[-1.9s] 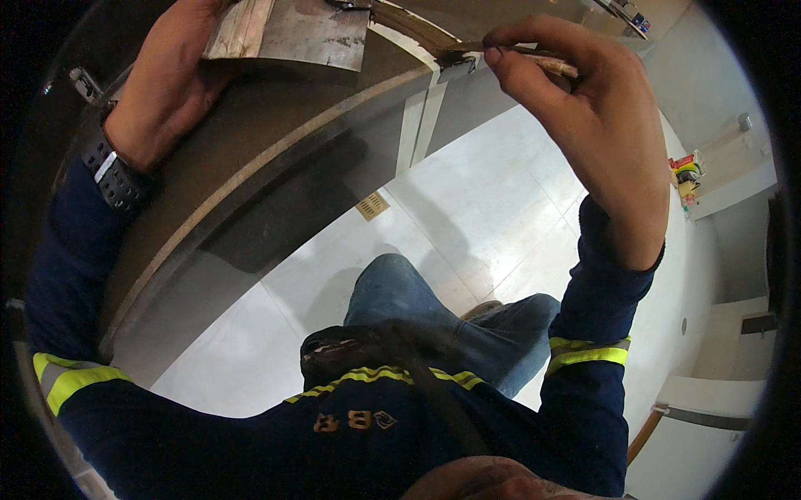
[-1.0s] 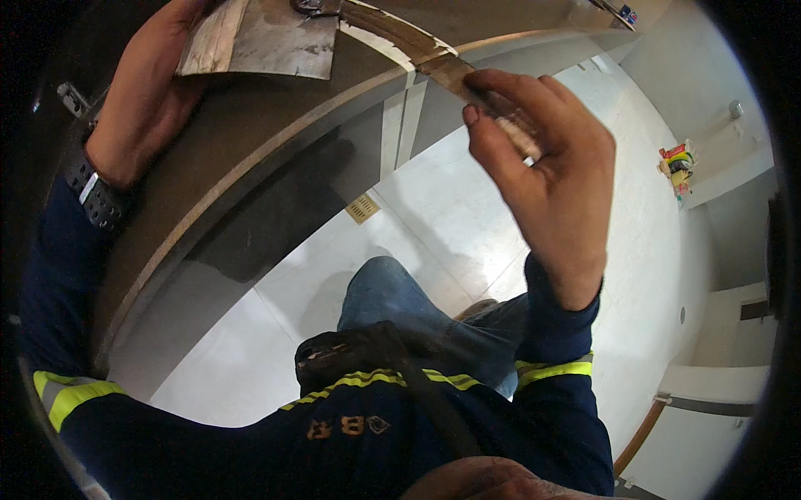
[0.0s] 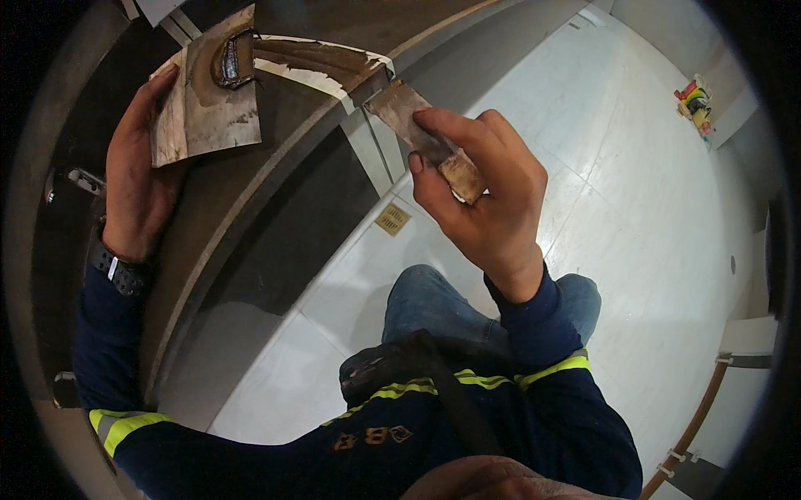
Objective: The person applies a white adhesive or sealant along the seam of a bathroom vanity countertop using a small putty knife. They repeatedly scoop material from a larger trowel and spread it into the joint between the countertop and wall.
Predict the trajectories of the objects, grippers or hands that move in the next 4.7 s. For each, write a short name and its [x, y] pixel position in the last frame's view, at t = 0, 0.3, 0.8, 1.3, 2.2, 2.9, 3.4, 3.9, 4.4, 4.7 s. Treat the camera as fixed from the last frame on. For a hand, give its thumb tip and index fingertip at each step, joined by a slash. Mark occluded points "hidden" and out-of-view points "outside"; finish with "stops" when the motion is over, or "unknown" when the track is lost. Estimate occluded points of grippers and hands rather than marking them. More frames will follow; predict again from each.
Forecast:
wide metal trowel with wooden grip: [208, 92] [211, 93] [160, 92] [141, 88] [176, 100] [230, 107] [205, 101] [200, 108] [193, 110] [192, 108]
small putty knife: [425, 137] [427, 129] [433, 143] [444, 136] [463, 123] [335, 34] [428, 121] [433, 119] [423, 155] [435, 156]
left hand: [153, 88]/[189, 67] [153, 91]/[187, 69] [132, 100]/[147, 71] [125, 97]/[137, 67] [131, 97]/[148, 73] [172, 75]/[207, 61] [143, 96]/[168, 65] [132, 109]/[145, 75] [130, 104]/[143, 70] [123, 100]/[147, 66]
right hand: [422, 162]/[426, 121] [430, 155]/[432, 111] [462, 153]/[448, 121] [419, 87]/[419, 76] [471, 127]/[474, 104] [345, 21]/[369, 21] [435, 126]/[444, 111] [430, 124]/[437, 113] [425, 157]/[432, 144] [436, 159]/[437, 143]

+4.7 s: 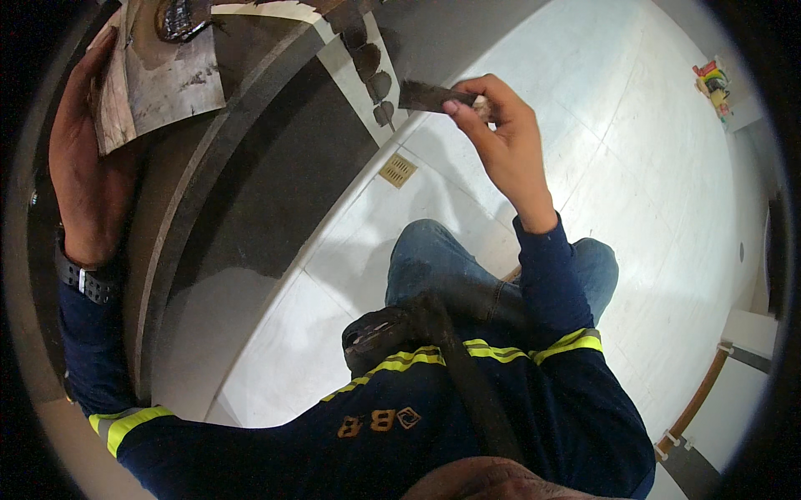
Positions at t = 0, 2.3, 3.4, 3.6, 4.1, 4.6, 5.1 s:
wide metal trowel with wooden grip: [156, 72] hidden [126, 62] [126, 63] [125, 69] [144, 71] [153, 82]
small putty knife: [444, 100] [431, 157] [409, 171] [385, 163] [354, 182] [422, 153] [405, 142]
right hand: [445, 103]/[447, 86] [439, 169]/[432, 155] [414, 195]/[409, 184] [385, 191]/[383, 178] [362, 206]/[348, 193] [424, 184]/[427, 150] [413, 174]/[409, 135]

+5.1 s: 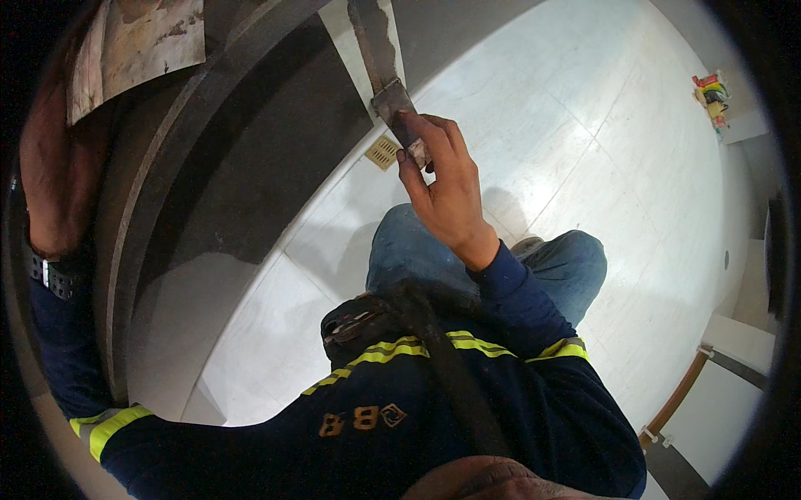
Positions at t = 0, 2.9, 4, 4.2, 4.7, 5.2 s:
wide metal trowel with wooden grip: [135, 47] [130, 77] [113, 35] [102, 34] hidden hidden
small putty knife: [402, 121] [392, 36] [410, 61] [399, 51] [378, 43] [360, 72]
right hand: [407, 156]/[407, 114] [388, 45]/[405, 12] [434, 125]/[432, 78] [396, 105]/[405, 58] [364, 82]/[374, 35] [372, 135]/[363, 93]

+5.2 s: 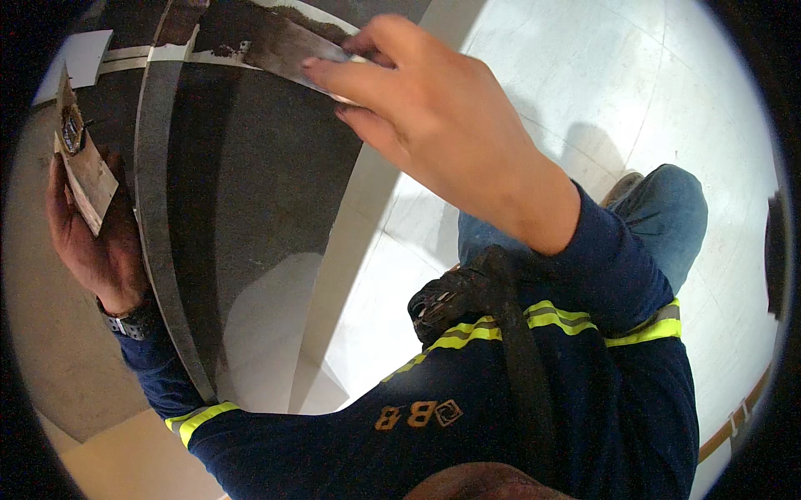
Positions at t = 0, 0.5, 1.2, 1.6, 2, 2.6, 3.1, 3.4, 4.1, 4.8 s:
wide metal trowel with wooden grip: [81, 156] [143, 113] [149, 104] [116, 127] [110, 133] [101, 155] [108, 145] [129, 130] [90, 144] [100, 156]
small putty knife: [313, 60] hidden outside [311, 20] [291, 26] [376, 59] [440, 91] [382, 35] [292, 11] [301, 35]
left hand: [59, 184]/[65, 144] [87, 148]/[105, 105] [85, 150]/[107, 105] [74, 174]/[81, 135] [65, 185]/[72, 143] [66, 191]/[69, 147] [81, 182]/[72, 146] [73, 174]/[86, 129] [38, 205]/[58, 126] [74, 211]/[69, 162]

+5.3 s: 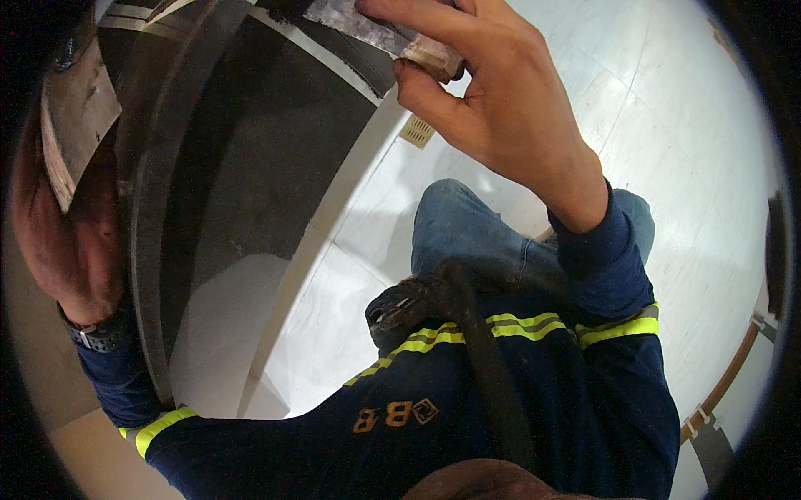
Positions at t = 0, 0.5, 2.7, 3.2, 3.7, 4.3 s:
small putty knife: [382, 30] [405, 67] [378, 49] [405, 87] [408, 63] [361, 22]
left hand: [37, 161]/[51, 107] [41, 137]/[59, 113] unknown
right hand: [411, 74]/[382, 8] [424, 104]/[398, 59] [399, 78]/[349, 15] [424, 124]/[398, 82] [442, 104]/[407, 56] [381, 64]/outside

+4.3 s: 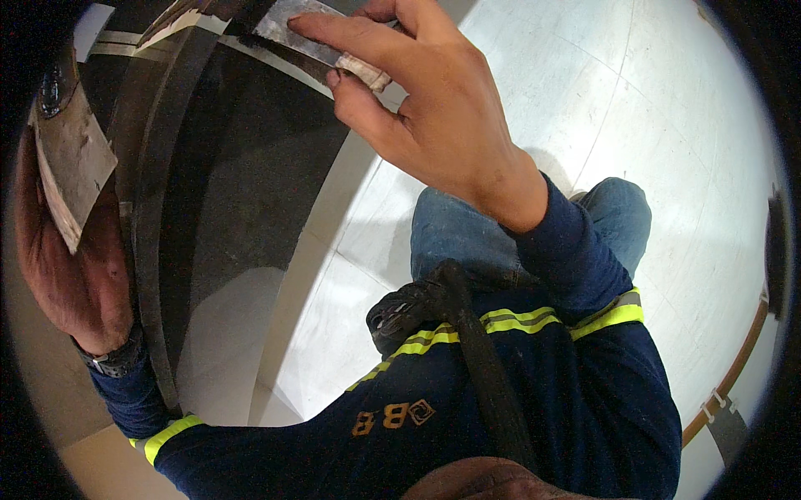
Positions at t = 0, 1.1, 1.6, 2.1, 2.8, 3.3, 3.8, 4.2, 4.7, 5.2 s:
wide metal trowel with wooden grip: [70, 147] [67, 174] [62, 178] [72, 159] [55, 154] [60, 158] [75, 144] [101, 119] [101, 147] [135, 116]
small putty knife: [320, 40] [356, 83] [388, 110] [432, 132] [396, 118] [395, 113] [395, 110] [421, 92] outside hidden
left hand: [70, 180]/[43, 140] [66, 202]/[50, 162] [62, 195]/[52, 155] [52, 176]/[53, 131] [48, 181]/[44, 137] [37, 189]/[40, 137] [42, 187]/[44, 136] [57, 180]/[55, 125] [59, 170]/[82, 129] [94, 154]/[118, 120]
right hand: [345, 78]/[307, 13] [384, 117]/[349, 78] [408, 143]/[383, 108] [447, 156]/[430, 123] [416, 116]/[399, 117] [411, 108]/[398, 111] [412, 104]/[399, 107] [442, 91]/[422, 90] outside unknown

